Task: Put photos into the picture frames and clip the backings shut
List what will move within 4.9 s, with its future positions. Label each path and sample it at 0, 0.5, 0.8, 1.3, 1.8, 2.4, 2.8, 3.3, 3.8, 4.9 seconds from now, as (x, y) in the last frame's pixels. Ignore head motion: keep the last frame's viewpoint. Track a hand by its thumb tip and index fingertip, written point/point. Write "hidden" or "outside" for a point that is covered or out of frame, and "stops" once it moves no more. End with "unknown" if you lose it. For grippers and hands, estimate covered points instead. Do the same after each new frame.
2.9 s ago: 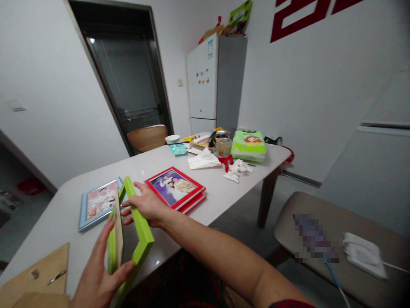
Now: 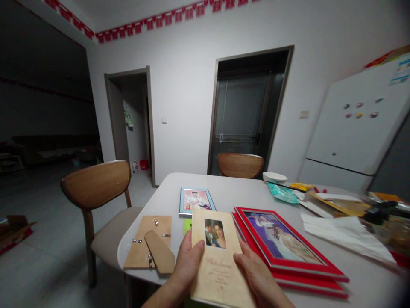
brown backing board with stand: (151, 242) (151, 242) (151, 242) (151, 242) (151, 242) (151, 242) (155, 244) (192, 245) (210, 252) (203, 248)
left hand: (206, 239)/(204, 229) outside/(209, 256) outside/(214, 264) outside/(219, 267) outside/(218, 266) (151, 277)/(150, 246) (145, 275)/(147, 255) (189, 279)/(185, 251) (208, 290)/(208, 272) (200, 301)/(197, 280)
right hand: (235, 252)/(223, 231) (231, 250)/(217, 234) (230, 248)/(223, 245) (231, 253)/(234, 250) (231, 263)/(228, 263) (221, 260)/(221, 265) (162, 268)/(165, 249) (209, 263)/(202, 250) (233, 277)/(226, 262) (212, 271)/(209, 279)

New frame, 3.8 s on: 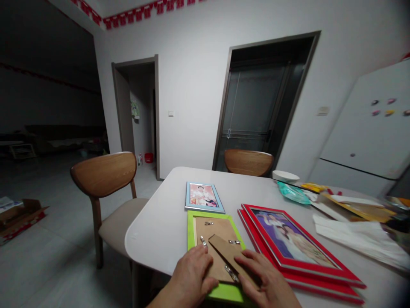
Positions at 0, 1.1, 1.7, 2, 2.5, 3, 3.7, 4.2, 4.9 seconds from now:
brown backing board with stand: (218, 247) (211, 242) stops
left hand: (215, 283)/(215, 266) (206, 293)/(203, 273) (207, 291)/(204, 273) (205, 291)/(201, 274) stops
right hand: (240, 273)/(233, 257) (219, 265)/(216, 272) (211, 264)/(210, 273) (210, 269)/(210, 281) (204, 242)/(198, 243) (197, 236)/(196, 245) (227, 236)/(224, 240) (228, 239)/(228, 250) (206, 221)/(205, 224)

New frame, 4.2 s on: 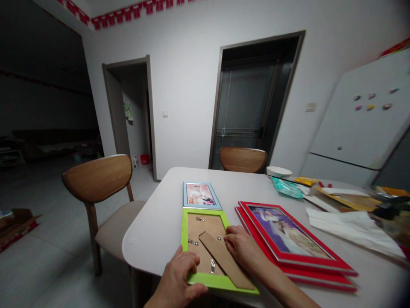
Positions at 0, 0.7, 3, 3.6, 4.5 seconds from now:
lime green picture frame: (211, 246) (211, 246) (217, 251) (212, 248) (249, 236)
yellow-dress photo with cream paper insert: hidden hidden (217, 250) (213, 247) (246, 232)
left hand: (205, 290)/(198, 277) (207, 292)/(199, 278) (211, 303)/(211, 275) (198, 299)/(194, 249) (225, 274)/(230, 250)
right hand: (226, 238)/(227, 250) (204, 221)/(204, 225) (235, 242)/(235, 228) (237, 259)/(232, 238) (289, 257)/(277, 225)

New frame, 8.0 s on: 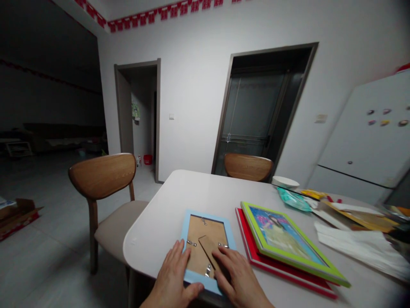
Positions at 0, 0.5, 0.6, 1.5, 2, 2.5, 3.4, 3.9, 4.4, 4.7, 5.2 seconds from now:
light blue picture frame: (209, 248) (210, 249) (210, 249) (210, 249) (210, 249) (210, 249) (210, 249) (210, 249) (210, 249) (212, 251) (222, 247)
pink portrait photo with cream paper insert: hidden hidden hidden hidden hidden hidden hidden hidden (211, 248) (212, 249) (218, 241)
brown backing board with stand: (208, 246) (209, 246) (209, 246) (209, 246) (209, 246) (209, 246) (208, 244) (204, 238) (163, 235) (162, 233) (159, 233)
left hand: (196, 285)/(189, 248) (199, 302)/(194, 272) (198, 300)/(194, 274) (195, 298)/(194, 276) (196, 296)/(194, 275) (193, 291)/(192, 272) (194, 294)/(194, 274) (191, 247)/(187, 232) (151, 232)/(149, 224) (150, 237)/(149, 221) (227, 288)/(216, 244)
right hand: (217, 270)/(212, 253) (231, 250)/(225, 247) (230, 246)/(226, 248) (211, 270)/(206, 274) (195, 247)/(191, 248) (194, 235)/(193, 236) (207, 247)/(205, 236) (209, 241)/(204, 232) (226, 246)/(224, 235) (233, 251)/(229, 234) (240, 234)/(240, 217)

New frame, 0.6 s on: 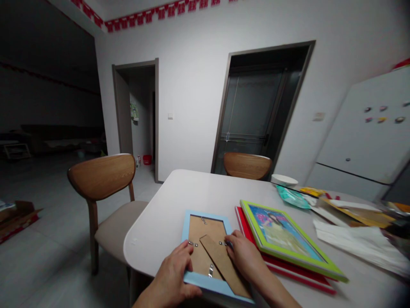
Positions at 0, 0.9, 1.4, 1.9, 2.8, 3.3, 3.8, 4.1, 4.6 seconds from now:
light blue picture frame: (211, 251) (211, 251) (211, 251) (211, 251) (211, 251) (211, 251) (211, 251) (212, 250) (222, 246)
pink portrait photo with cream paper insert: hidden hidden hidden hidden hidden hidden (211, 247) (212, 248) (217, 240)
brown backing board with stand: (210, 247) (210, 247) (210, 247) (210, 247) (208, 243) (204, 238) (162, 235) (161, 233) (159, 234)
left hand: (198, 299)/(194, 273) (196, 297)/(194, 276) (196, 295)/(194, 274) (194, 290)/(192, 271) (194, 294)/(195, 274) (191, 247)/(187, 231) (151, 233)/(148, 224) (150, 237)/(149, 222) (227, 286)/(216, 243)
right hand: (230, 245)/(226, 247) (211, 269)/(206, 273) (195, 246)/(191, 247) (194, 235)/(193, 236) (207, 246)/(205, 236) (208, 240)/(204, 232) (226, 245)/(224, 234) (233, 249)/(229, 233) (239, 233)/(239, 216)

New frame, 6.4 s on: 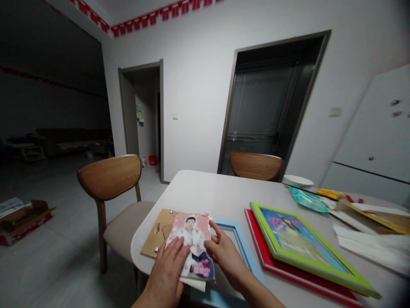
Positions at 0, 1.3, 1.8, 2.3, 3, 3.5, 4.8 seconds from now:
pink portrait photo with cream paper insert: (191, 246) (228, 258) (227, 259) (227, 262) (227, 256) (227, 256) hidden
brown backing board with stand: (164, 235) (164, 235) (164, 235) (164, 235) (165, 243) (196, 239) (219, 250)
left hand: (174, 279)/(191, 247) (216, 303)/(213, 268) (218, 307)/(214, 274) (218, 307)/(215, 276) (157, 270)/(159, 248) (188, 265)/(188, 235) (213, 304)/(210, 258)
right hand: (204, 240)/(206, 219) (239, 241)/(234, 227) (237, 244)/(234, 239) (235, 248)/(236, 236) (178, 267)/(173, 246) (221, 258)/(212, 237) (237, 269)/(229, 258)

